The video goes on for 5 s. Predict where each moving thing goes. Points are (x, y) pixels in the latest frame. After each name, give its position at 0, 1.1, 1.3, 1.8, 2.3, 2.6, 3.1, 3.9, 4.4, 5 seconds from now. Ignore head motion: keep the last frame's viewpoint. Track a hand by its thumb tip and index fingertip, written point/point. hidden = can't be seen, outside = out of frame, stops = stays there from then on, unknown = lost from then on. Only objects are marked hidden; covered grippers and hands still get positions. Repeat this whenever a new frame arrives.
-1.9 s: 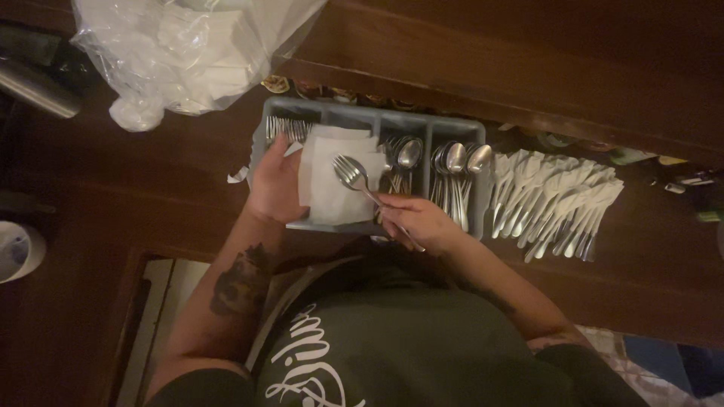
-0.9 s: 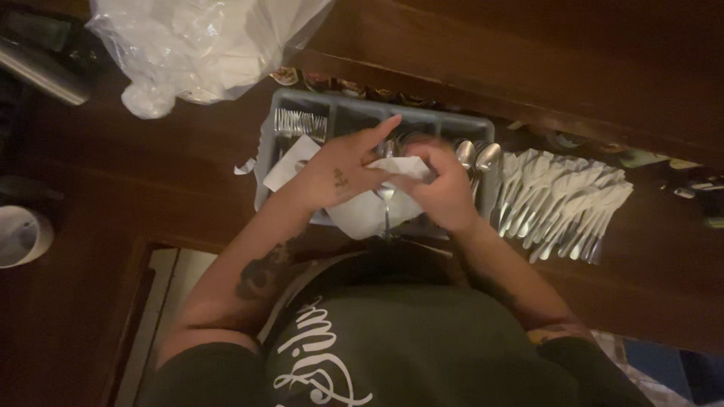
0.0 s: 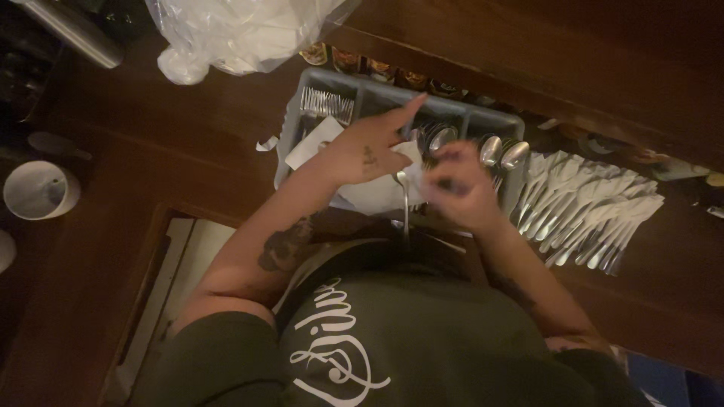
metal fork and spoon set: (405, 198) (415, 202) (409, 198) (413, 199) (407, 194) (409, 199) (413, 190) (403, 186) (406, 175) (411, 163)
white paper napkin: (387, 184) (416, 194) (408, 193) (411, 197) (406, 194) (408, 196) (412, 189) (396, 165) (398, 153) (398, 158)
left hand: (412, 163)/(421, 92) (398, 215)/(403, 202) (407, 194)/(413, 185) (422, 173)/(428, 169) (421, 174)/(428, 169) (421, 174)/(430, 170) (430, 170)/(436, 167) (391, 138)/(397, 146) (394, 128)/(405, 134) (400, 130)/(411, 126)
right hand: (424, 191)/(422, 170) (424, 176)/(432, 163) (421, 180)/(421, 161) (481, 187)/(492, 158) (448, 196)/(452, 171) (451, 192)/(455, 169) (447, 187)/(452, 167) (413, 208)/(412, 210) (420, 183)/(412, 182) (413, 176)/(403, 150)

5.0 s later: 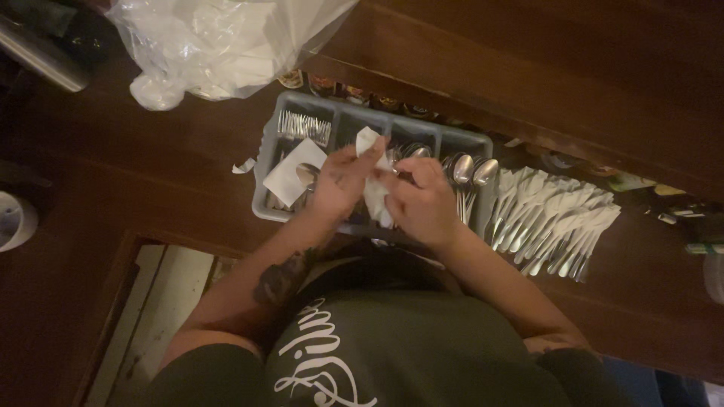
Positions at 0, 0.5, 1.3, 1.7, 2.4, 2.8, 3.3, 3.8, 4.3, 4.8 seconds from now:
metal fork and spoon set: (387, 183) (390, 181) (391, 182) (391, 180) (393, 190) (398, 191) (412, 202) (443, 210) (490, 235) (506, 237)
white paper napkin: (374, 179) (369, 170) (372, 163) (372, 166) (381, 172) (383, 163) (397, 173) (429, 185) (480, 201) (499, 206)
left hand: (375, 152)/(386, 148) (368, 148)/(377, 139) (367, 160)/(370, 137) (376, 165)/(386, 154) (392, 175)/(397, 177) (391, 171)/(397, 172) (410, 194)/(414, 191) (442, 208)/(449, 210) (493, 227)/(497, 239) (515, 242)/(516, 250)
right hand: (389, 196)/(378, 172) (398, 205)/(398, 174) (405, 191)/(403, 215) (404, 198)/(401, 211) (407, 214)/(417, 239) (412, 210)/(412, 231) (430, 229)/(424, 243) (452, 248)/(444, 253) (498, 255)/(487, 264) (507, 262)/(505, 260)

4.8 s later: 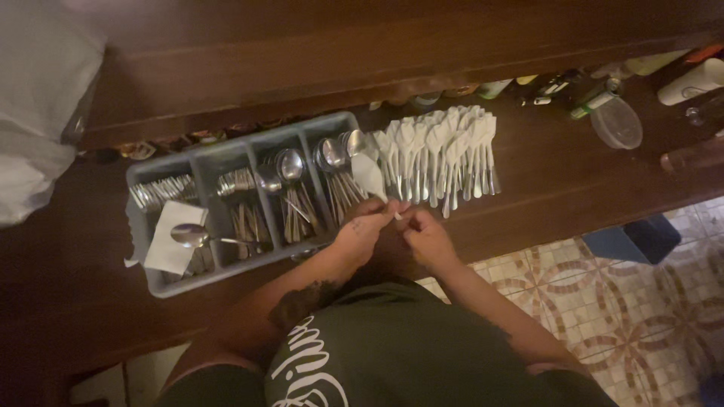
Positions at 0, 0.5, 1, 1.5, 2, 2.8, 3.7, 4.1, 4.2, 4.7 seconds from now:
metal fork and spoon set: (387, 203) (408, 184) (402, 165) stops
white paper napkin: (369, 177) (404, 157) (401, 140) stops
left hand: (393, 206)/(401, 211) (382, 214)/(382, 206) (304, 238)/(299, 225) (242, 247)/(229, 225) (241, 242)/(228, 219) (242, 239)/(235, 219) (239, 248)/(226, 225) (213, 234)/(208, 214) (203, 207)/(198, 188) (232, 151)/(232, 154)
right hand: (402, 225)/(401, 223) (412, 217)/(417, 212) (413, 191)/(426, 189) (392, 215)/(400, 207) (393, 212)/(400, 206) (460, 169)/(461, 166) (304, 207)/(302, 195) (288, 203)/(294, 196) (289, 200)/(290, 194) (287, 203)/(283, 184)

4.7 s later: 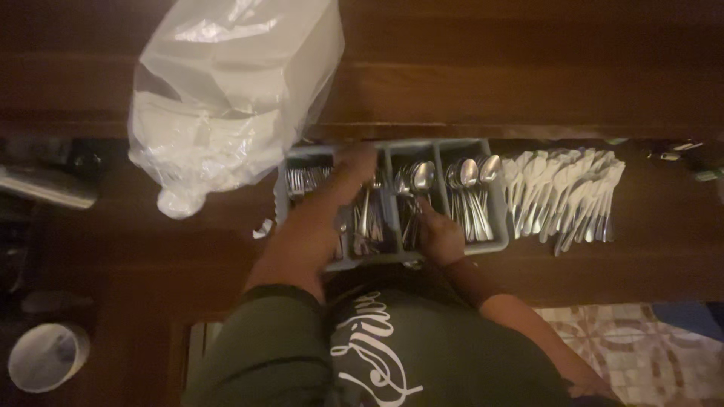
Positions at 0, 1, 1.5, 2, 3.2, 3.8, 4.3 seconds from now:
metal fork and spoon set: (416, 206) (363, 219) (351, 221) (359, 225) hidden hidden hidden
white paper napkin: hidden hidden (308, 219) (309, 219) (381, 235) (397, 236) (385, 236)
left hand: (368, 157)/(364, 159) (329, 197)/(329, 184) (296, 250)/(288, 239) (282, 238)/(280, 235) (345, 242)/(334, 216) (306, 208)/(311, 202) (353, 231)/(372, 227)
right hand: (421, 218)/(421, 200) (366, 229)/(359, 215) (351, 239)/(359, 230) (351, 246)/(362, 238) (372, 246)/(371, 230) (388, 240)/(393, 230) (380, 247)/(377, 230)

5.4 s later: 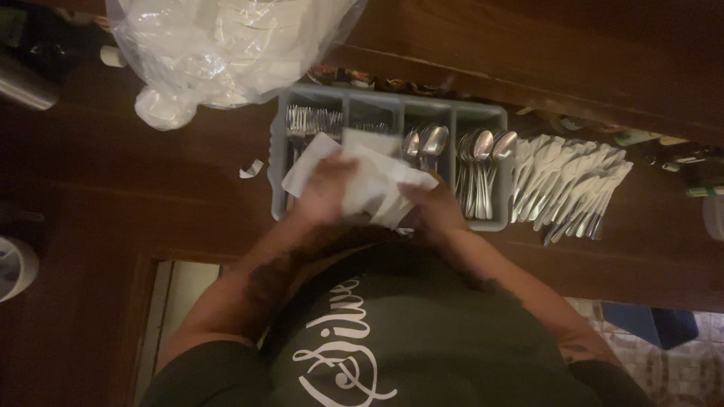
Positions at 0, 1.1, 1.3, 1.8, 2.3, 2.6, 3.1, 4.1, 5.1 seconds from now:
metal fork and spoon set: hidden hidden (413, 186) (411, 185) (406, 187) (405, 186) (404, 190) (396, 203) (404, 206)
white paper napkin: (380, 181) (389, 192) (378, 183) (350, 124) (369, 158) (376, 151) (384, 154) (380, 195) (390, 197)
left hand: (343, 169)/(346, 150) (383, 187)/(385, 147) (370, 178)/(368, 152) (352, 139)/(358, 126) (367, 145)/(376, 137) (368, 104)/(398, 116) (383, 145)/(394, 130) (398, 169)/(407, 110) (382, 178)/(399, 165)
right hand: (401, 187)/(407, 171) (398, 195)/(402, 181) (409, 190)/(410, 181) (419, 199)/(407, 186) (419, 208)/(402, 184) (410, 200)/(397, 181) (410, 206)/(396, 185) (412, 197)/(403, 177) (417, 170)/(426, 165)

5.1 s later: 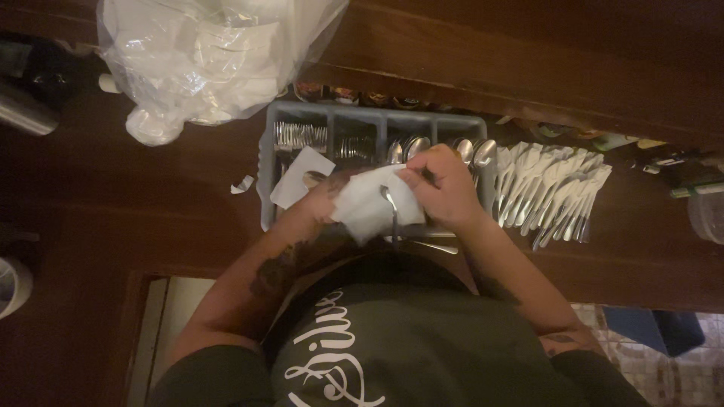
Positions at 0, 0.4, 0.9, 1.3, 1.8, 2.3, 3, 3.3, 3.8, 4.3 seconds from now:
metal fork and spoon set: (394, 211) (394, 213) (389, 212) (378, 208) (381, 189) (400, 194) (398, 185) (396, 187) (397, 187) (397, 196)
white paper napkin: (379, 203) (394, 208) (385, 205) (367, 185) (363, 167) (389, 194) (367, 168) stops
left hand: (371, 185)/(387, 173) (396, 195)/(387, 198) (389, 183)/(387, 188) (366, 162)/(364, 174) (358, 147)/(365, 159) (386, 160)/(397, 174) (367, 153)/(372, 154) (369, 151)/(376, 156) (370, 163)/(383, 155) (377, 171)/(386, 165)
right hand: (402, 176)/(410, 170) (401, 185)/(405, 175) (396, 189)/(399, 172) (384, 205)/(399, 191) (388, 207)/(384, 205) (396, 181)/(397, 178) (403, 202)/(399, 204) (405, 195)/(405, 218) (408, 198)/(401, 209) (411, 205)/(410, 223)

